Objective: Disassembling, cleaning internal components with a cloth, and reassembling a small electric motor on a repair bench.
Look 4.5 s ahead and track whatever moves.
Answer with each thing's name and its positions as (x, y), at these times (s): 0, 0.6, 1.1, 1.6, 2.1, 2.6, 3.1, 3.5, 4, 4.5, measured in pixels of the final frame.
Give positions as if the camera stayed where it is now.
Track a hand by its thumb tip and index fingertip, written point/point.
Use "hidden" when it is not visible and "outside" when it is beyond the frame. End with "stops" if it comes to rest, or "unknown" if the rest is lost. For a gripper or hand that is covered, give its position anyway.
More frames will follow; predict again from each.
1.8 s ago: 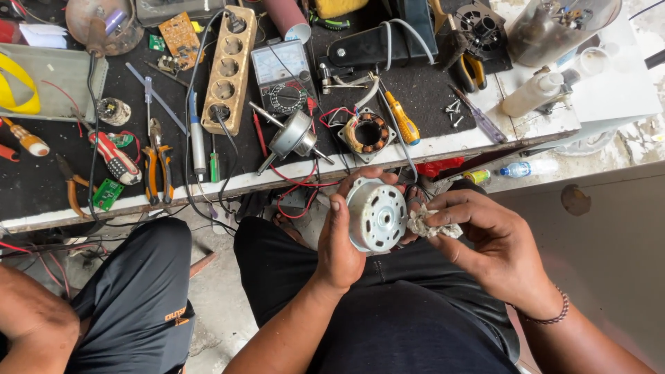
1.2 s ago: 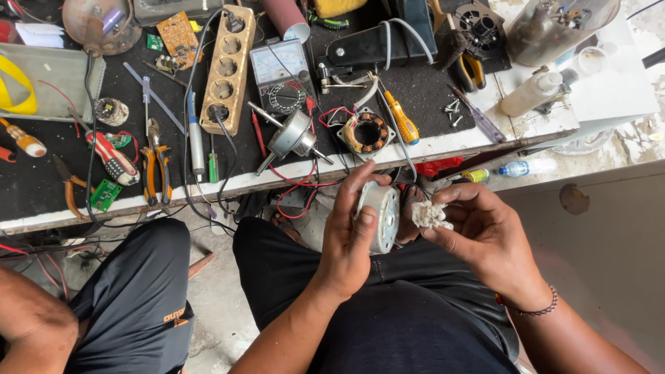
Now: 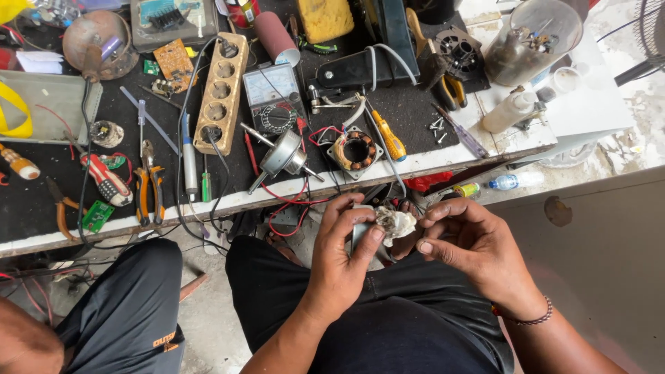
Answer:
round silver motor end cover: (363, 231) (359, 228) (360, 230) (380, 252) (375, 244) (381, 242) (383, 248) (392, 255) (378, 245) (380, 248)
small dirty white cloth: (395, 223) (390, 220) (394, 223) (418, 233) (429, 231) (418, 240) (406, 234) (429, 227) (425, 246) (419, 249)
left hand: (377, 231)/(376, 222) (372, 227)/(371, 218) (377, 229)/(375, 220) (394, 244)/(397, 231) (392, 243)/(390, 227) (403, 242)/(397, 231) (397, 241)/(402, 232) (379, 233)/(400, 224) (346, 217)/(378, 204) (356, 224)/(387, 211)
right hand: (423, 249)/(431, 223) (432, 239)/(444, 236) (454, 224)/(433, 231) (427, 248)/(422, 219) (426, 240)/(429, 228) (425, 263)/(419, 240) (421, 240)/(407, 228) (428, 231)/(422, 226) (424, 247)/(414, 238) (413, 259)/(412, 248)

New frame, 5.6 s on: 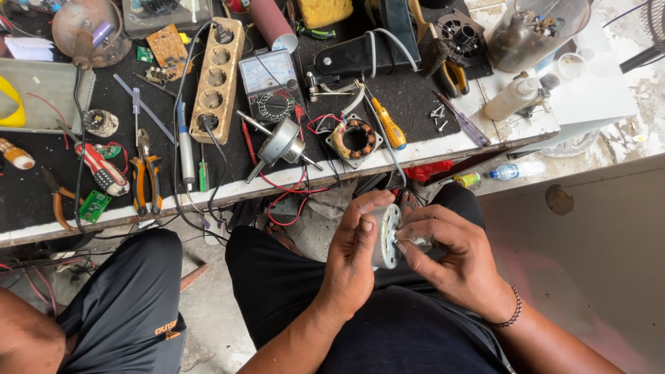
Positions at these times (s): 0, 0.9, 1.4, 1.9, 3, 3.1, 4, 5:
small dirty white cloth: (418, 242) (411, 241) (414, 239) (414, 237) (409, 237) (404, 238) (425, 239) (410, 244)
left hand: (367, 220)/(390, 203) (365, 223)/(383, 201) (368, 227)/(388, 202) (372, 235)/(392, 203) (365, 231)/(390, 200) (365, 230)/(389, 200) (379, 264)/(404, 210) (356, 235)/(390, 200)
right hand: (401, 246)/(402, 239) (399, 249)/(395, 231) (408, 248)/(400, 232) (406, 245)/(405, 233) (407, 248)/(406, 229) (411, 249)/(407, 235) (406, 246)/(416, 230) (404, 251)/(399, 237)

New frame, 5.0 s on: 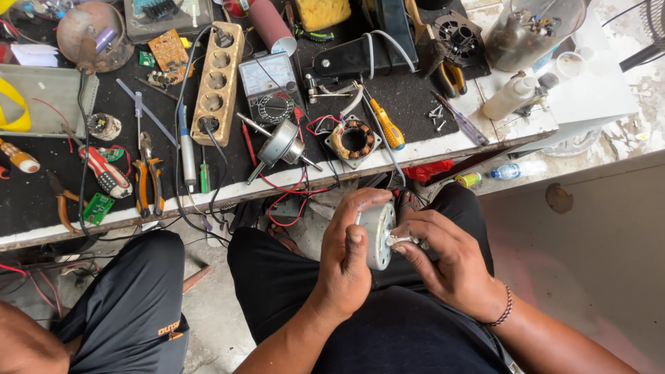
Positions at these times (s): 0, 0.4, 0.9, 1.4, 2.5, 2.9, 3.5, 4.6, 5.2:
round silver motor end cover: (377, 236) (380, 240) (375, 237) (390, 247) (369, 226) (376, 228) (380, 236) (349, 216) (373, 213)
small dirty white cloth: (407, 241) (407, 250) (392, 237) (411, 260) (403, 231) (393, 231) (409, 236) (418, 233) (414, 212)
left hand: (353, 231)/(387, 198) (383, 300)/(396, 219) (343, 227)/(375, 199) (396, 315)/(417, 237) (334, 225)/(364, 185) (349, 226)/(373, 186) (372, 272)/(378, 200) (299, 204)/(340, 165) (346, 200)/(353, 173)
right hand: (402, 248)/(397, 234) (400, 240)/(390, 242) (397, 250)/(397, 233) (405, 247)/(404, 252) (401, 245)/(396, 216) (398, 246)/(394, 232) (397, 239)/(394, 240) (425, 230)/(414, 229) (407, 246)/(411, 212)

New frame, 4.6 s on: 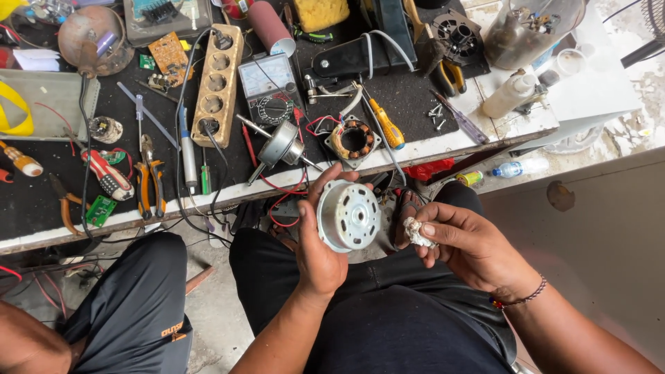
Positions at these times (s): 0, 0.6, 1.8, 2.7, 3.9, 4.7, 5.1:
round silver motor end cover: (348, 216) (372, 213) (348, 219) (360, 229) (377, 244) stops
small dirty white cloth: (418, 233) (414, 212) (410, 232) (425, 213) (388, 240) (384, 242) (383, 243)
left hand: (298, 205)/(339, 166) (345, 200)/(352, 174) (307, 222)/(324, 178) (325, 217)/(349, 187) (373, 254)/(389, 202) (372, 252)/(389, 203) (373, 263)/(388, 197)
right hand: (425, 229)/(414, 228) (406, 246)/(410, 212) (424, 223)/(401, 217) (432, 218)/(428, 207) (393, 255)/(400, 247) (392, 252)/(391, 243) (390, 250)/(397, 238)

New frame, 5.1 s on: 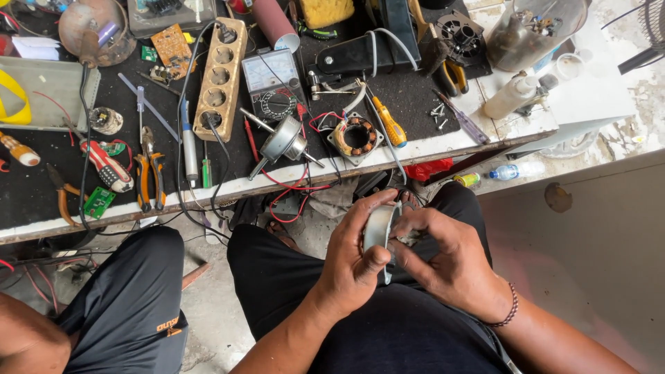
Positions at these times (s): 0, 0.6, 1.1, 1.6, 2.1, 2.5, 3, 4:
round silver motor end cover: (380, 237) (395, 243) (382, 239) (379, 238) (394, 251) (382, 224) (385, 235) (402, 248)
small dirty white cloth: (386, 239) (384, 241) (382, 242) (380, 242) (391, 237) (399, 232) (380, 234) hidden
left hand: (379, 256)/(393, 193) (412, 301)/(416, 216) (362, 225)/(389, 194) (365, 226)/(386, 198) (419, 306)/(406, 229) (371, 220)/(388, 188) (361, 202)/(387, 189) (415, 301)/(426, 216)
right hand: (393, 246)/(401, 235) (393, 237)/(395, 227) (393, 249)/(385, 230) (387, 248)/(386, 230) (395, 238)/(388, 246) (389, 245)/(386, 221) (387, 237)/(382, 226) (394, 241)/(395, 245)

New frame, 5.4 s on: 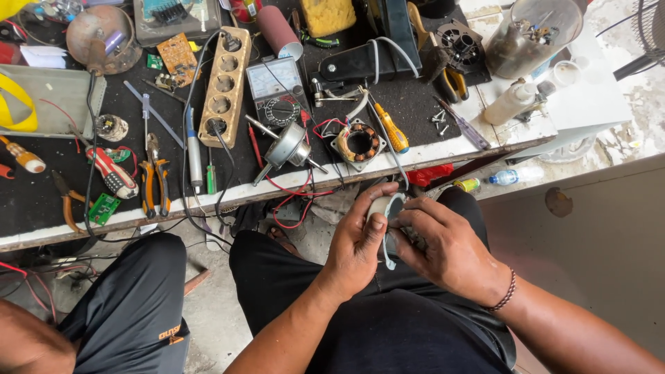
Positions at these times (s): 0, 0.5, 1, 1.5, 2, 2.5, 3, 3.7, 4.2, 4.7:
round silver motor end cover: (387, 225) (390, 227) (392, 225) (367, 215) (365, 224) (373, 227) (386, 225) stops
small dirty white cloth: (414, 237) (418, 234) (423, 232) (433, 219) (470, 226) (463, 218) (435, 229) (430, 228) (431, 229) (427, 233)
left hand: (373, 208)/(389, 177) (372, 206)/(394, 181) (386, 217)/(398, 177) (315, 191)/(369, 165) (315, 196)/(376, 178) (333, 221)/(383, 181) (357, 220)/(394, 181) (344, 203)/(386, 186) (343, 207)/(388, 188) (344, 207)/(391, 187)
right hand: (392, 231)/(393, 220) (395, 234)/(392, 224) (399, 228)/(405, 229) (439, 218)/(428, 212) (466, 216)/(455, 210) (455, 224)/(448, 208) (413, 238)/(418, 225) (406, 233)/(404, 212) (413, 238)/(414, 221) (412, 242)/(404, 227)

